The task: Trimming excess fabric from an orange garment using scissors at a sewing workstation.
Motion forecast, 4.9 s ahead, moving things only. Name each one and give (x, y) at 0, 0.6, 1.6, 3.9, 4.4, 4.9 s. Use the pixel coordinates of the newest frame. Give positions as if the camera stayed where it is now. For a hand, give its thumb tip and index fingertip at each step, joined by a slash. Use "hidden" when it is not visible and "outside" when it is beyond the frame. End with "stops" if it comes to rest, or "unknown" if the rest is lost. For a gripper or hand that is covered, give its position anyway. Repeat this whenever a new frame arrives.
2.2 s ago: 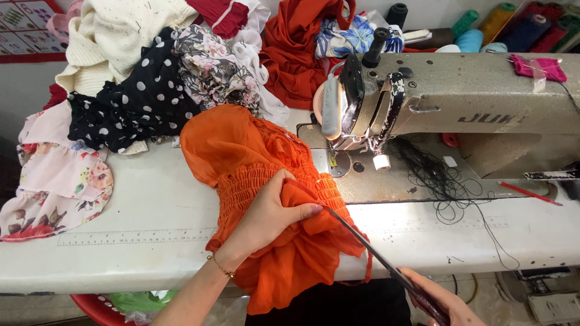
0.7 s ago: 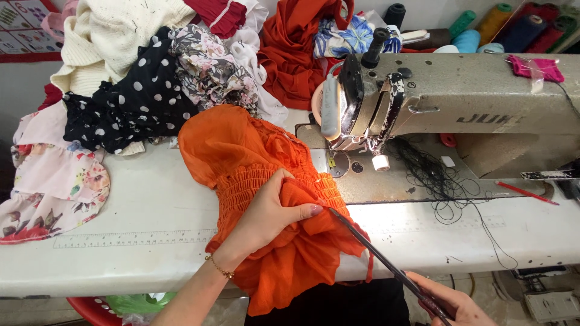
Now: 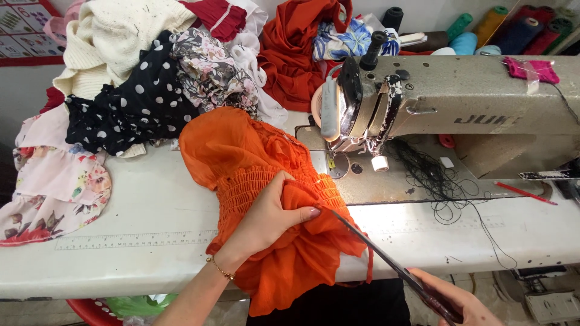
large dark tailor's scissors: (399, 271) (396, 261) (395, 266) hidden (375, 254) (371, 251)
left hand: (316, 210)/(303, 191) (323, 219)/(305, 198) (325, 217)/(312, 198) (331, 216)/(313, 192) (332, 219)/(312, 193) (334, 218)/(318, 190)
right hand: (436, 320)/(417, 273) (438, 312)/(413, 264) (428, 306)/(405, 267) unknown

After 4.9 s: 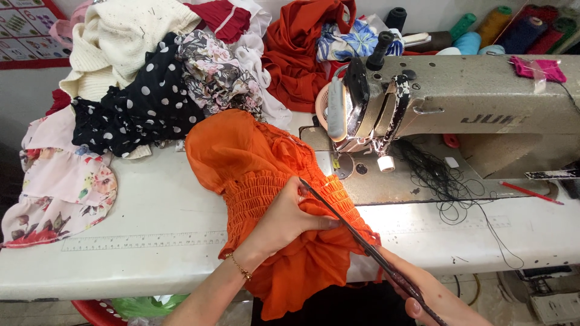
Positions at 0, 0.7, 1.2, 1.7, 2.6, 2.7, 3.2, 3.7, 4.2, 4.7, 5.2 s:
left hand: (335, 219)/(319, 190) (335, 220)/(319, 191) (334, 221)/(316, 192) (336, 220)/(321, 191) (285, 207)/(283, 204) (289, 197)/(287, 203) (324, 208)/(312, 186) (326, 212)/(315, 190) (324, 211)/(315, 189) (327, 210)/(315, 189) (328, 215)/(316, 192)
right hand: (415, 299)/(373, 249) (389, 278)/(371, 249) (399, 299)/(375, 251) (385, 274)/(368, 256) (391, 294)/(375, 250) (391, 293)/(374, 249) (403, 294)/(374, 251) (411, 296)/(374, 256) (414, 300)/(375, 255) (421, 298)/(380, 254) (414, 293)/(385, 255)

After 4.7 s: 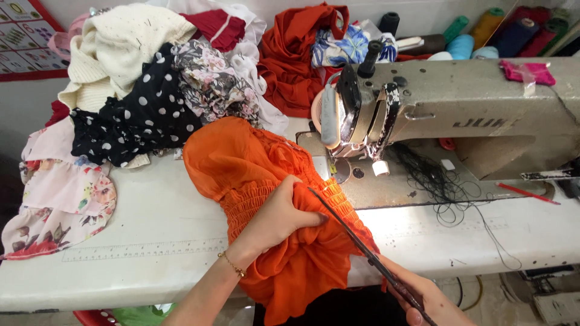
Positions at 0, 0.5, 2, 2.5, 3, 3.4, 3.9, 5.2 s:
orange garment: (274, 206) (275, 206) (270, 217) (267, 219) (273, 213) stops
large dark tailor's scissors: (372, 259) (375, 259) (381, 255) (381, 260) (382, 267) (382, 272) (384, 269) (385, 266)
left hand: (322, 216)/(311, 195) (323, 221)/(311, 199) (262, 246)/(255, 233) (235, 192)/(244, 190) (293, 181)/(286, 181) (325, 193)/(297, 184) (324, 205)/(308, 182) (327, 212)/(310, 187)
right hand: (419, 303)/(378, 259) (412, 297)/(384, 260) (409, 301)/(392, 263) unknown

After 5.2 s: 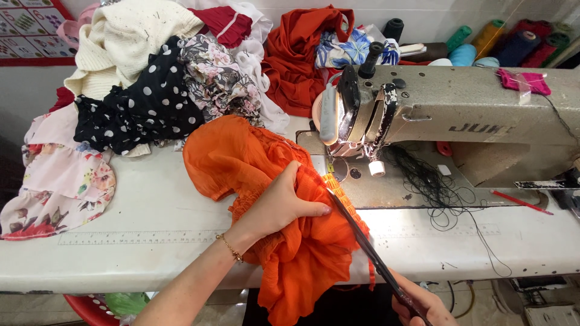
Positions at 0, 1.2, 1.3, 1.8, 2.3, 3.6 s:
left hand: (327, 208)/(312, 183) (330, 205)/(317, 184) (325, 195)/(314, 178) (328, 208)/(314, 184) (334, 214)/(317, 190) (338, 227)/(323, 194)
right hand: (415, 312)/(387, 272) (406, 315)/(395, 274) stops

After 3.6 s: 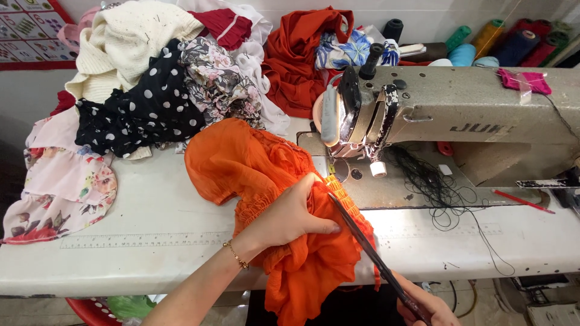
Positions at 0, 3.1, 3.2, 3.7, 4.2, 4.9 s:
orange garment: (280, 208) (276, 217) stops
left hand: (337, 227)/(322, 195) (317, 201)/(313, 188) (321, 203)/(316, 187) (322, 202)/(315, 191) (305, 184)/(309, 179) (327, 211)/(320, 183)
right hand: (407, 314)/(388, 272) (405, 315)/(393, 283) (399, 306)/(388, 275) (415, 310)/(378, 270) (402, 314)/(385, 271) (400, 319)/(397, 266)

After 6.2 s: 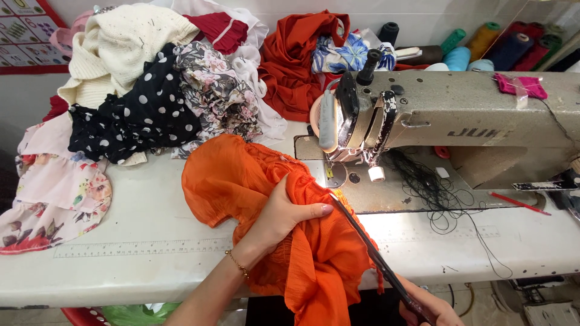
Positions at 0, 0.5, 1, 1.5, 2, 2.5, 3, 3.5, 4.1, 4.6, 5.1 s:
left hand: (327, 205)/(319, 182) (321, 198)/(312, 185) (326, 211)/(321, 188) (324, 206)/(319, 183) (328, 212)/(322, 188) (330, 211)/(321, 186) (324, 204)/(319, 183) (332, 215)/(323, 194) (333, 219)/(325, 195) (339, 227)/(332, 202) (340, 234)/(340, 202)
right hand: (408, 317)/(392, 274) (408, 311)/(398, 282) (413, 307)/(398, 278) (408, 309)/(397, 279) (402, 311)/(393, 275) (401, 312)/(394, 277) (408, 311)/(398, 280) (400, 311)/(394, 277) (406, 309)/(394, 279) (397, 313)/(390, 276) (403, 305)/(388, 276)

